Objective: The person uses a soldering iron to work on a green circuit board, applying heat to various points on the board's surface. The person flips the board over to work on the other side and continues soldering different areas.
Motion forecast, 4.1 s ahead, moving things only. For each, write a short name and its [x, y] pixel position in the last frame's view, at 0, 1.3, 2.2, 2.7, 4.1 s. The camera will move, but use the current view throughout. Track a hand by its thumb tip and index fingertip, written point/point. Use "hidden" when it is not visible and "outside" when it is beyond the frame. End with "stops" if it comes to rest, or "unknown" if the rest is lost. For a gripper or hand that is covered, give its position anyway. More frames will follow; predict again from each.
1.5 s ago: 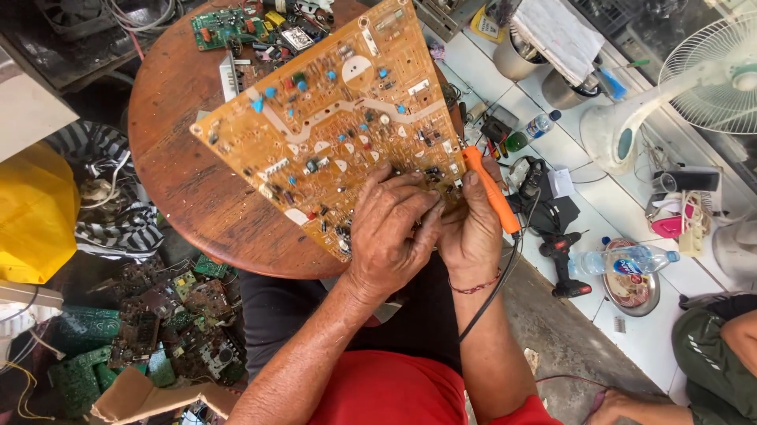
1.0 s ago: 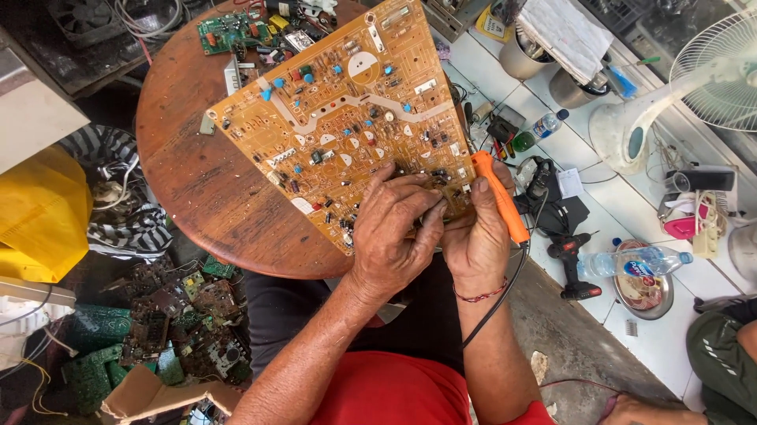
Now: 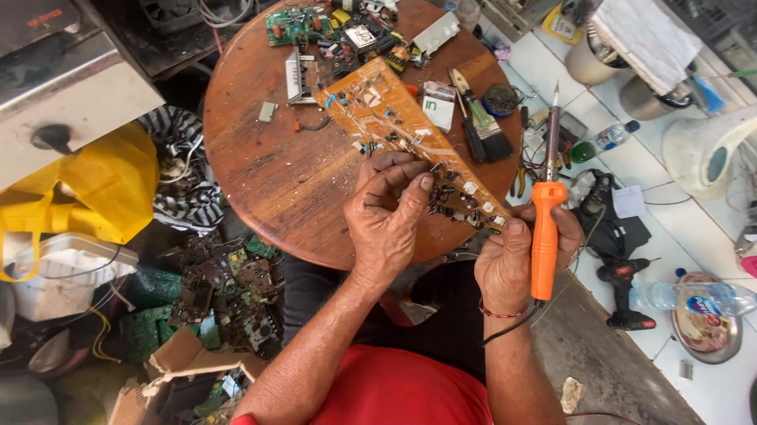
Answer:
green and tan circuit board: [402, 144] [367, 199] [371, 192] [374, 182] [367, 187]
orange-handled soldering iron: [549, 196] [445, 227] [464, 207] [477, 151] [484, 230]
left hand: [429, 179]/[420, 164] [371, 241]/[363, 234] [377, 225]/[371, 223] [380, 197]/[381, 201] [370, 211]/[364, 214]
right hand: [517, 216]/[559, 211] [432, 246]/[442, 241] [447, 227]/[461, 220] [460, 180]/[482, 165] [478, 272]/[490, 248]

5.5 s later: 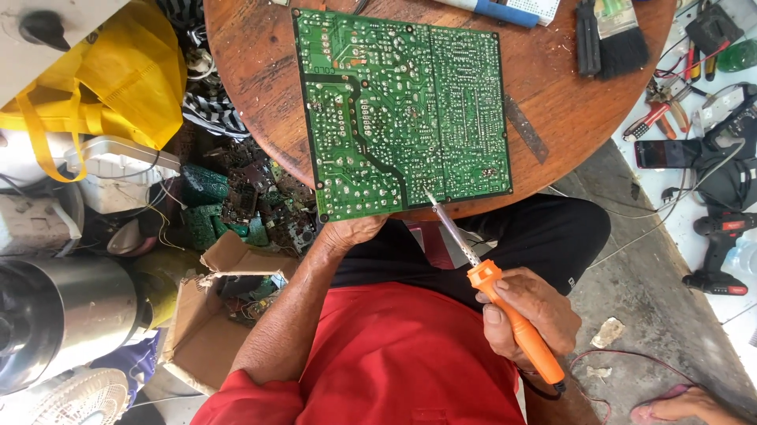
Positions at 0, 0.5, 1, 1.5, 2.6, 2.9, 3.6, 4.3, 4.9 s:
orange-handled soldering iron: [485, 275] [480, 269] [480, 267] [475, 265] [489, 251] [490, 250] [491, 246] [498, 242] [501, 239]
right hand: [491, 307]/[499, 289] [487, 299]/[494, 284] [485, 297]/[491, 281] [476, 286]/[480, 276] [500, 276]/[505, 262] [501, 277]/[507, 260] [506, 270]/[510, 256] [503, 265]/[506, 253] [510, 266]/[509, 252]

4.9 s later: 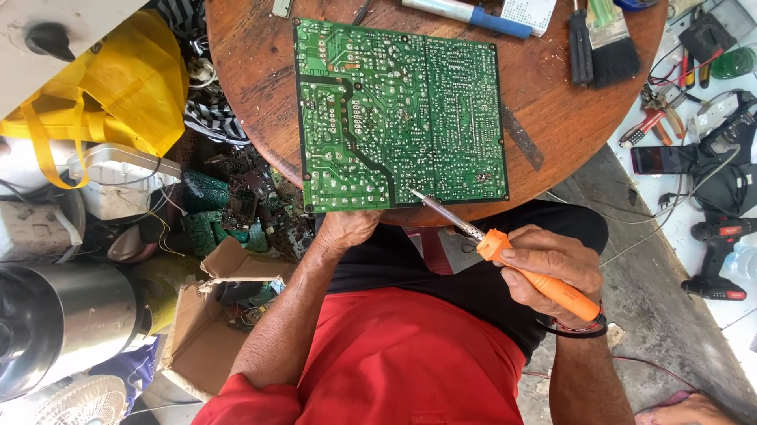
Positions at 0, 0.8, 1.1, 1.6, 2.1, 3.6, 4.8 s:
green and tan circuit board: [400, 117] [401, 116] [403, 113] [404, 112] [407, 115] [409, 104] [405, 102]
orange-handled soldering iron: [494, 246] [482, 248] [468, 253] [451, 257] [460, 260] [462, 254] [481, 235]
left hand: [396, 196]/[386, 190] [396, 194]/[387, 186] [391, 192]/[384, 182] [384, 188]/[378, 172] [390, 193]/[382, 182] [377, 183]/[376, 172] [384, 194]/[389, 188]
right hand: [504, 272]/[502, 258] [488, 271]/[486, 262] [474, 275]/[468, 273] [454, 271]/[450, 268] [462, 281]/[466, 270] [463, 275]/[468, 267] [503, 254]/[497, 237]

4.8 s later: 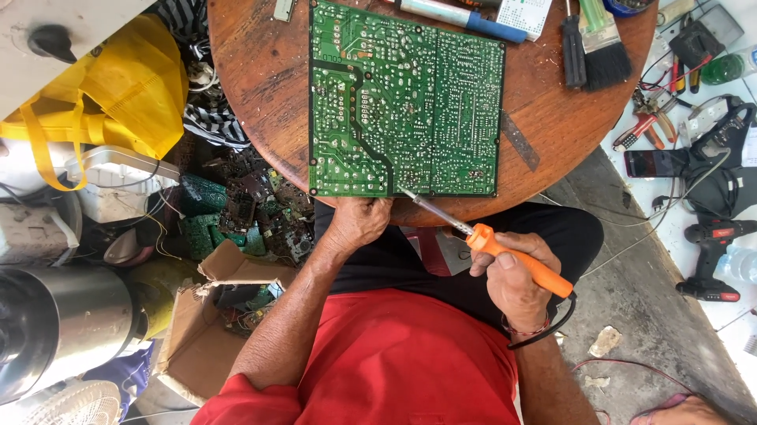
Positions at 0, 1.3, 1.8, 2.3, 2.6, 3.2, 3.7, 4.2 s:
orange-handled soldering iron: [481, 237] [459, 253] [457, 256] [456, 256] [453, 258] [451, 261] [458, 269] [461, 271]
left hand: [385, 197]/[389, 191] [389, 201]/[396, 192] [389, 198]/[395, 189] [389, 198]/[397, 189] [389, 200]/[396, 189] [391, 199]/[398, 187] [404, 205]/[411, 193] [405, 207]/[412, 194]
right hand: [503, 255]/[497, 239] [456, 275]/[460, 263] [456, 280]/[458, 268] [457, 279]/[458, 268] [451, 282]/[453, 271] [448, 283]/[449, 274] [452, 286]/[465, 279] [455, 288]/[470, 279]

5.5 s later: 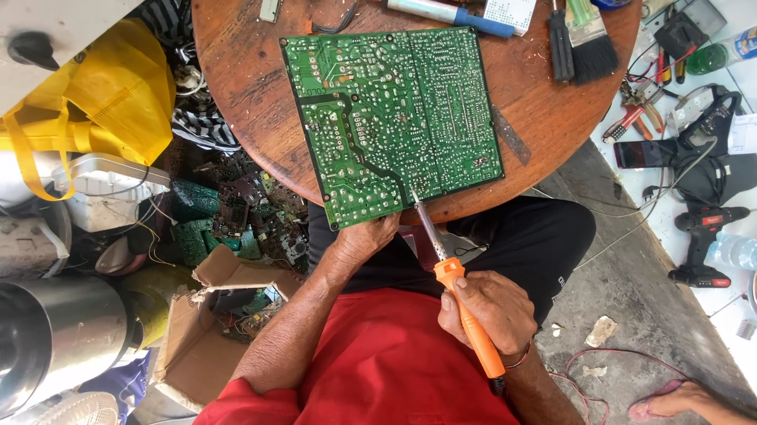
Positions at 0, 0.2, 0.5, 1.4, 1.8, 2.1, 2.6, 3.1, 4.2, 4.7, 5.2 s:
orange-handled soldering iron: [450, 272] [449, 272] [450, 271] [466, 255] [463, 257] [462, 261] [454, 174] [448, 167] [448, 166] [478, 253] [464, 256]
right hand: [447, 290]/[460, 280] [446, 290]/[459, 279] [446, 290]/[459, 279] [469, 279]/[475, 264] [466, 286]/[462, 270] [469, 292]/[459, 279] [432, 207]/[439, 188] [430, 193]/[435, 180] [432, 190]/[434, 180] [472, 283]/[485, 268] [462, 277]/[474, 267]

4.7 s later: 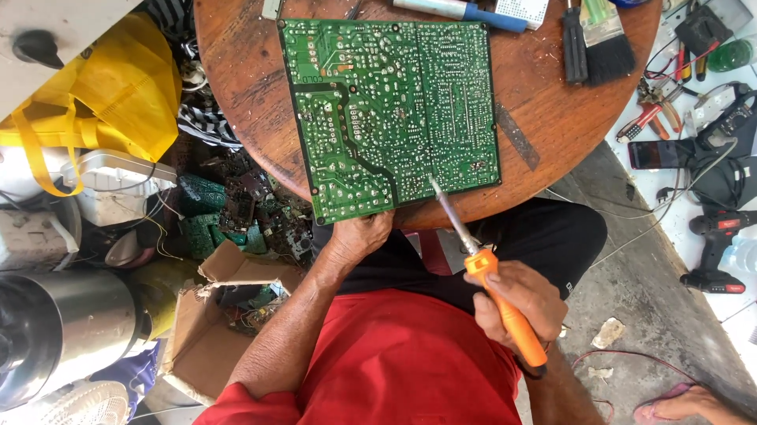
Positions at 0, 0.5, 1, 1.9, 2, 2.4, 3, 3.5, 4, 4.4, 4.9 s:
orange-handled soldering iron: [481, 263] [467, 265] [467, 262] [461, 265] [461, 266] [465, 271] [461, 270] [455, 273] [514, 256] [458, 269] [452, 273]
right hand: [475, 294]/[488, 280] [465, 287]/[477, 277] [469, 283]/[479, 275] [460, 289]/[471, 280] [458, 288]/[471, 279] [465, 292]/[476, 285] [460, 291]/[467, 283] [451, 292]/[459, 284] [501, 275]/[478, 276] [457, 289]/[464, 281] [448, 290]/[454, 284]

